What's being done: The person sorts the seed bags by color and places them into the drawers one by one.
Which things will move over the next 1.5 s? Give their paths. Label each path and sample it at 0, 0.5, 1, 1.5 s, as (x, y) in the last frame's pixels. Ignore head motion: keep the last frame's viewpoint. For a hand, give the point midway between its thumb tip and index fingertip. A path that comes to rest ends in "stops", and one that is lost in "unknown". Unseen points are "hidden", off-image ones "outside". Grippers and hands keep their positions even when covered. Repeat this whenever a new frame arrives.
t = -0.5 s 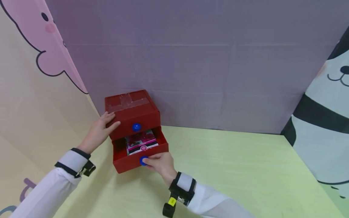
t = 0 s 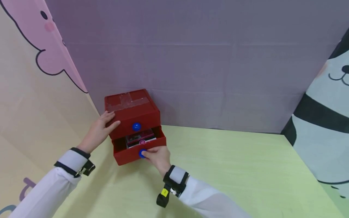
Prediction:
red drawer with blue knob: (140, 152) (138, 145) (137, 142) hidden
right hand: (145, 152) (143, 145) (142, 141) unknown

